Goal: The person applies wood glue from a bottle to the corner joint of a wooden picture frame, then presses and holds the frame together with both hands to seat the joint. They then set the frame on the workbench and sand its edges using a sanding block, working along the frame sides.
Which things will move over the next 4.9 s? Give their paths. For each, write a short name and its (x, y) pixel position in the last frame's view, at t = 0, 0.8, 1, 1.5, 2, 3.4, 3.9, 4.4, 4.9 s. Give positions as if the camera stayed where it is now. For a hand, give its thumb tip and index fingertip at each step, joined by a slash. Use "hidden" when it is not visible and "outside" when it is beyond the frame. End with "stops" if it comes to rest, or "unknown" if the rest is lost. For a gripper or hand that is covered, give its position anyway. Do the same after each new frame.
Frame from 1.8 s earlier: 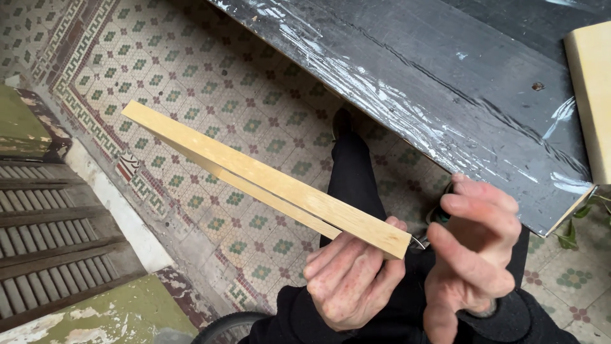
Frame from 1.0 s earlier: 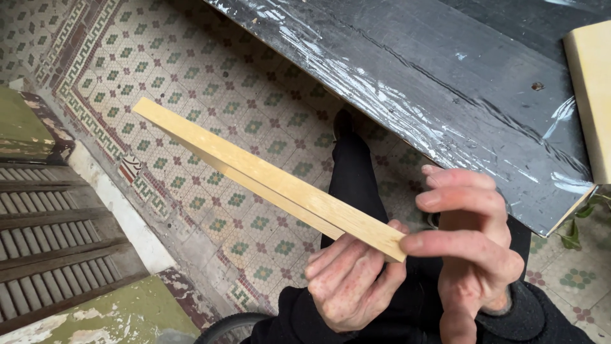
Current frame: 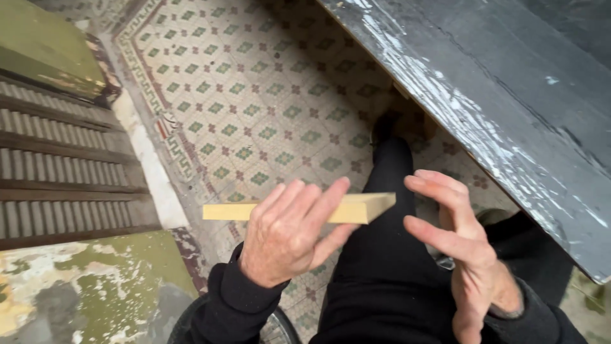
rectangular wooden picture frame: (301, 208) (311, 227) (311, 225) (319, 219) (323, 198) (335, 180) (315, 183) (324, 182) (329, 185)
left hand: (349, 221)/(341, 176) (390, 253)/(382, 198) (393, 254)/(385, 199) (320, 208)/(319, 164) (197, 177)/(224, 154) (417, 220)/(414, 207) (417, 224)/(416, 207) (425, 230)/(424, 212) (429, 233)/(429, 215)
right hand: (479, 341)/(409, 215) outside/(429, 239) outside/(421, 245) (512, 302)/(490, 228) (442, 246)/(533, 187) (417, 292)/(430, 205) (446, 316)/(437, 218) (512, 320)/(456, 213) outside/(449, 264)

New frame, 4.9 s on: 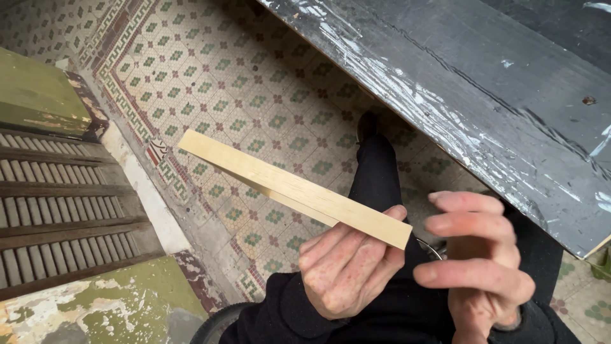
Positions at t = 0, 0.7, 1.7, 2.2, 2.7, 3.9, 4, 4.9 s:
rectangular wooden picture frame: (294, 196) (302, 194) (281, 174) (266, 220) (267, 225) (277, 228) stops
left hand: (398, 230)/(392, 213) (399, 227)/(397, 213) (340, 216)/(335, 201) (343, 235)/(331, 205) (356, 253)/(344, 224) (361, 271)/(344, 244) stops
right hand: outside/(424, 258) (481, 327)/(435, 236) (493, 329)/(417, 204) (482, 322)/(382, 203) (471, 341)/(397, 228) (424, 336)/(392, 266) outside/(400, 268) (437, 342)/(407, 239)

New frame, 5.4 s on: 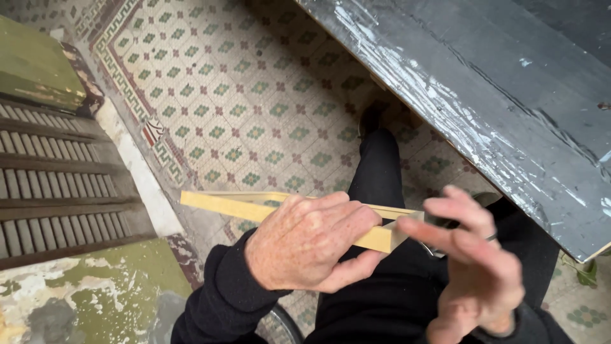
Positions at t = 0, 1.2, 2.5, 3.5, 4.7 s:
rectangular wooden picture frame: (303, 213) (464, 86) (504, 90) stops
left hand: (376, 252)/(368, 225) (479, 189)/(501, 174) (419, 171)/(468, 105) (554, 246)/(546, 252) (529, 243)/(533, 268)
right hand: (466, 301)/(459, 238) (535, 290)/(506, 224) (410, 321)/(457, 223) (605, 306)/(521, 247) (604, 342)/(492, 249)

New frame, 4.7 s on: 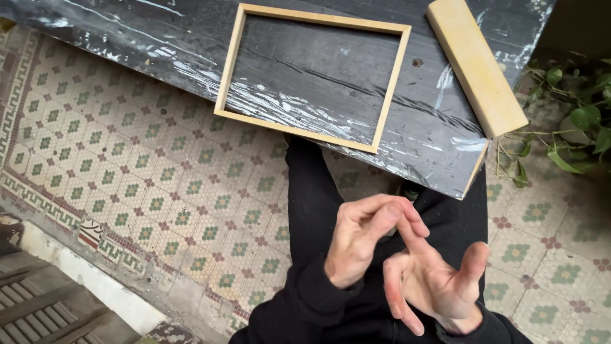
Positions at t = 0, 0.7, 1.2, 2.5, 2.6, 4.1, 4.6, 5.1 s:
left hand: (394, 206)/(414, 220) (338, 200)/(395, 175) (337, 220)/(371, 151) (365, 230)/(387, 162) (391, 228)/(396, 172) (424, 262)/(396, 190) (347, 188)/(347, 166) (328, 169)/(327, 151)
right hand: (500, 249)/(391, 209) (415, 233)/(402, 230) (402, 223)/(400, 228) (416, 224)/(406, 234) (435, 216)/(410, 230) (439, 279)/(403, 189) (432, 246)/(427, 231) (478, 86)/(486, 83)

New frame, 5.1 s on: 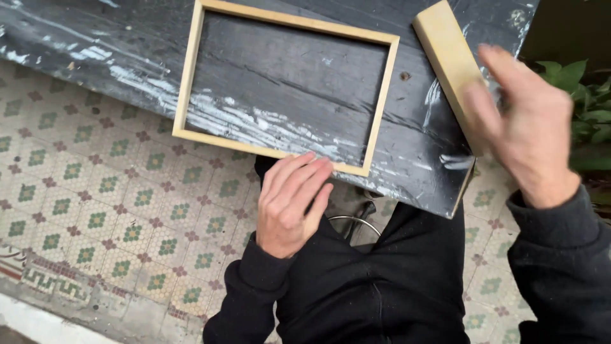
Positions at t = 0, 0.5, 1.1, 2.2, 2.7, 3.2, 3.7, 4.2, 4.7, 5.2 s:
rectangular wooden picture frame: (286, 86) (304, 90) (315, 86) (322, 84) (317, 85) (318, 88) (316, 89) (313, 87) (317, 86) (319, 96)
long yellow sanding block: (460, 76) (425, 163) (423, 182) (435, 184) (421, 189) (410, 187) (411, 177) (410, 163) (424, 159) (435, 166)
left hand: (327, 186)/(327, 168) (352, 174)/(364, 157) (354, 169)/(362, 154) (353, 169)/(359, 159) (354, 170)/(356, 161) (354, 169)/(357, 162) (354, 171)/(356, 166) stops
right hand: (483, 88)/(488, 83) (420, 178)/(425, 138) (407, 194)/(403, 161) (410, 195)/(411, 162) (405, 201)/(406, 165) (407, 197)/(406, 164) (408, 192)/(411, 157) (412, 190)/(412, 157) (414, 192)/(413, 158) (413, 195)/(409, 164)

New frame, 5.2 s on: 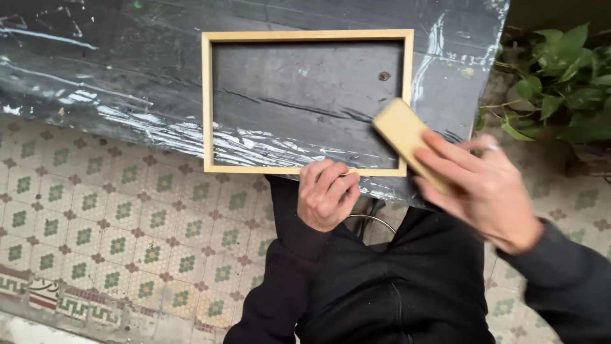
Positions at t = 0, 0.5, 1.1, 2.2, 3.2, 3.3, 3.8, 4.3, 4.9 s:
long yellow sanding block: (435, 162) (435, 177) (429, 161) (430, 154) (426, 184) (425, 151) (435, 166) (422, 186) (430, 179)

